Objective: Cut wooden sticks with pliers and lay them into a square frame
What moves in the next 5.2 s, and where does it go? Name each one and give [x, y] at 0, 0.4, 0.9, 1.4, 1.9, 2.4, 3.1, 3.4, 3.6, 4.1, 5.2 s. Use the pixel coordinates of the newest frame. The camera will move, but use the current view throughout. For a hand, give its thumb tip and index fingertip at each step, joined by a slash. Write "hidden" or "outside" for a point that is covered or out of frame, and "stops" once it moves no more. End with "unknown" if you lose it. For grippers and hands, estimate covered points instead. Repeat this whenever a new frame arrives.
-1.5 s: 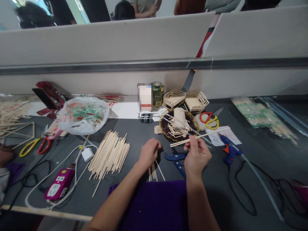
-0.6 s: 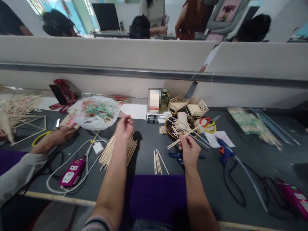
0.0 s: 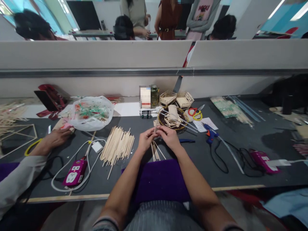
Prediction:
long wooden sticks: [156, 127] [141, 130] [139, 130] [138, 129] [134, 129] [132, 129] [130, 130] [129, 130] [129, 130] [129, 129] [135, 130]
bunch of short wooden sticks: [155, 151] [153, 150] [151, 145] [149, 141] [149, 142] [147, 141] [152, 145] [149, 146] [145, 145] [151, 137] [153, 145]
left hand: [158, 134]/[157, 128] [145, 133]/[144, 132] [144, 134]/[143, 132] [143, 134]/[142, 132] [140, 133]/[140, 132] [139, 133]/[138, 132] [136, 132]/[137, 132] [136, 132]/[136, 132] [135, 133]/[135, 132] [136, 133]/[136, 132] [141, 133]/[140, 132]
right hand: [159, 130]/[156, 131] [153, 151]/[156, 146] [152, 149]/[153, 145] [154, 144]/[153, 142] [155, 143]/[153, 143] [152, 140]/[150, 141] [154, 151]/[156, 150] [154, 149]/[152, 147] [148, 146]/[147, 145] [150, 139]/[146, 138] [149, 146]/[148, 144]

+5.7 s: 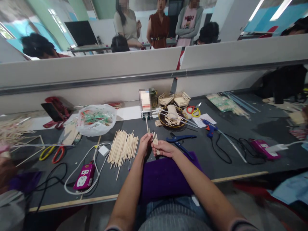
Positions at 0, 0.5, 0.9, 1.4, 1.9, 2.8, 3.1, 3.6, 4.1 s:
long wooden sticks: [148, 130] [145, 130] [130, 131] [130, 130] [127, 134] [140, 134] [147, 138] [147, 137] [143, 137]
bunch of short wooden sticks: [156, 142] [154, 144] [150, 138] [148, 138] [154, 138] [154, 137] [159, 137] [159, 140] [152, 138]
left hand: [151, 134]/[153, 136] [151, 135]/[151, 137] [137, 130]/[138, 132] [138, 131]/[139, 135] [135, 131]/[137, 133] [151, 140]/[150, 138] [157, 144]/[156, 144] [159, 142]/[158, 144] [153, 141]/[152, 140]
right hand: [152, 145]/[152, 147] [151, 149]/[153, 150] [158, 142]/[158, 145] [153, 140]/[153, 139] [151, 139]/[150, 139] [152, 139]/[155, 142] [153, 137]/[156, 140] [156, 135]/[153, 136] [157, 136]/[155, 135]

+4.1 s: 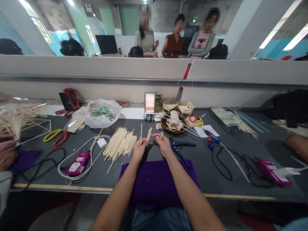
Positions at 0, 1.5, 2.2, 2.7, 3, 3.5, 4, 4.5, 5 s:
blue cutting pliers: [177, 146] [177, 146] [177, 146] [177, 146] [177, 146] [177, 146] [175, 145] [170, 145] [164, 148]
long wooden sticks: [141, 135] [141, 138] [150, 129] [159, 133] [160, 134] [159, 135] [158, 135] [159, 139] [165, 143]
bunch of short wooden sticks: [150, 135] [144, 144] [141, 144] stops
left hand: [150, 140]/[150, 140] [137, 146]/[135, 149] [154, 135]/[156, 137] [159, 142]/[161, 142] [158, 143]/[160, 143] [158, 143]/[160, 143] [158, 141]/[159, 144] [159, 148]/[158, 151] [157, 153]/[157, 157]
right hand: [155, 136]/[153, 135] [143, 150]/[143, 147] [160, 135]/[158, 132] [158, 135]/[157, 137] [159, 138]/[156, 139] [157, 139]/[156, 140] [177, 155]/[177, 139] [176, 152]/[168, 143] [169, 153]/[163, 146]

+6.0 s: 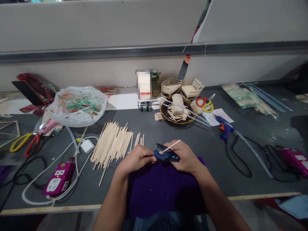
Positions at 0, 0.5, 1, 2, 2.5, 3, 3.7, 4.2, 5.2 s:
blue cutting pliers: [167, 155] [167, 154] [171, 146] [167, 141] [165, 139] [173, 147] [178, 156] stops
long wooden sticks: [168, 148] [170, 150] [165, 141] [165, 129] [164, 131] [170, 133] [167, 136] hidden hidden
bunch of short wooden sticks: [139, 140] [139, 140] [139, 140] [139, 140] [139, 140] [144, 138] [143, 137] stops
left hand: [156, 158]/[156, 164] [156, 157]/[156, 164] [148, 147]/[149, 149] [157, 140]/[162, 141] [155, 140]/[158, 142] [145, 137]/[146, 137] [143, 142]/[143, 142] [142, 141]/[144, 141] [140, 139]/[141, 139]
right hand: [171, 156]/[163, 149] [170, 158]/[163, 155] [171, 151]/[167, 147] [165, 145]/[165, 146] [165, 147]/[164, 146] [171, 154]/[170, 143] [168, 135]/[168, 137] [176, 111]/[172, 111] [163, 129]/[158, 127]

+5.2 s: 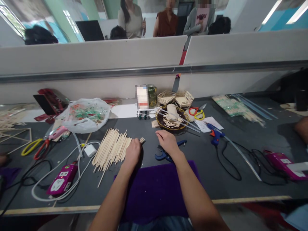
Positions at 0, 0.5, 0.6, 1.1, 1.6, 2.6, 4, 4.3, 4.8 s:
bunch of short wooden sticks: [142, 141] [141, 140] [140, 142] [147, 138] [147, 141] [145, 143] [145, 142] [147, 143] [147, 145]
left hand: [138, 144]/[139, 145] [140, 142]/[140, 145] [141, 138]/[141, 144] [150, 140]/[153, 139] [153, 145]/[151, 148] [153, 147]/[154, 147] [152, 146]/[152, 148] [153, 148]/[153, 151] [154, 150]/[153, 153]
right hand: [158, 134]/[154, 133] [155, 135]/[151, 135] [151, 136]/[148, 136] [147, 139]/[145, 141] [148, 144]/[145, 143] [149, 139]/[147, 139] [147, 142]/[145, 141] [148, 139]/[148, 143] [146, 142]/[146, 145]

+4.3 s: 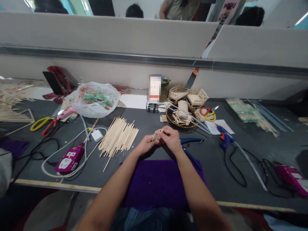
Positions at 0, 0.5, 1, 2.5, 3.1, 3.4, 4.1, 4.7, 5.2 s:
bunch of short wooden sticks: [157, 135] [157, 137] [164, 135] [159, 135] [161, 136] [161, 136] [155, 132] [156, 129] [158, 131]
left hand: [162, 142]/[160, 144] [162, 144]/[159, 147] [154, 132]/[154, 131] [161, 140]/[162, 141] [164, 141]/[164, 142] [164, 142]/[164, 143] [159, 136]/[159, 138] stops
right hand: [157, 132]/[157, 136] [155, 134]/[155, 137] [170, 124]/[170, 126] [158, 134]/[158, 137] [159, 134]/[159, 134] [158, 134]/[159, 134] [168, 131]/[162, 122] [157, 132]/[158, 123] [157, 134]/[154, 132]

